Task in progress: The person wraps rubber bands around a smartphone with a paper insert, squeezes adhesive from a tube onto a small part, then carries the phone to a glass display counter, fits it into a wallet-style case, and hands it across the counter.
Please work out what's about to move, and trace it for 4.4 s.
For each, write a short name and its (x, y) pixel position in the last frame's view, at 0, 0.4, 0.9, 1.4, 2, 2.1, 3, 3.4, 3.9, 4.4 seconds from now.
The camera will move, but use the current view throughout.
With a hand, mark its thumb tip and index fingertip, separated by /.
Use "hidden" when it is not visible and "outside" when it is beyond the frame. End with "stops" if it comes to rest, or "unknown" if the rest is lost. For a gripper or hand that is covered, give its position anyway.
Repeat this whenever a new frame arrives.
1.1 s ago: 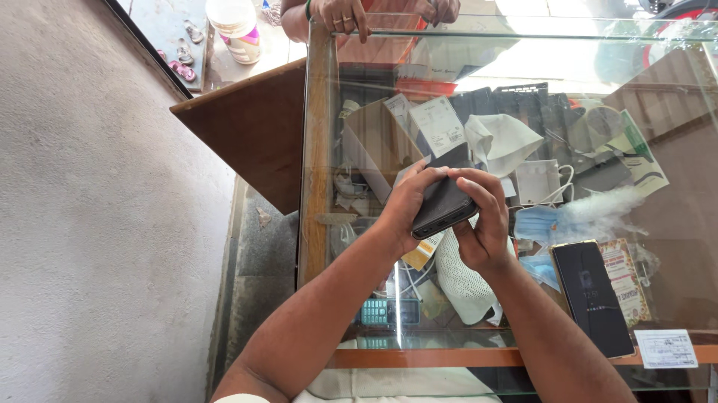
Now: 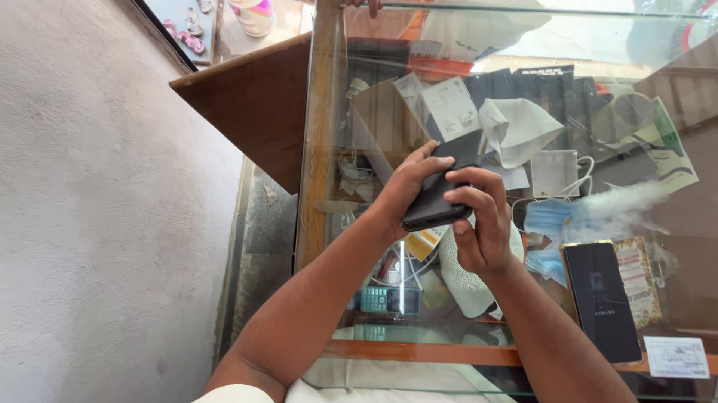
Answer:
phone in black wallet-style case: (444, 181) (440, 177) (448, 171) (449, 153) (455, 142) (453, 143) (451, 128) (457, 117) hidden hidden
left hand: (444, 158)/(438, 144) (440, 155)/(432, 137) (449, 157)/(405, 125) (448, 168)/(398, 117) (458, 192)/(420, 111) (453, 192)/(423, 116) (446, 175)/(432, 140) (444, 168)/(444, 135) (435, 170)/(450, 137) (442, 191)/(468, 186)
right hand: (459, 219)/(452, 191) (456, 217)/(450, 194) (502, 165)/(510, 143) (466, 166)/(483, 142) (464, 174)/(497, 140) (460, 179)/(498, 138) (454, 175)/(482, 136) (449, 176)/(476, 138) (449, 200)/(453, 175) (551, 308)/(628, 296)

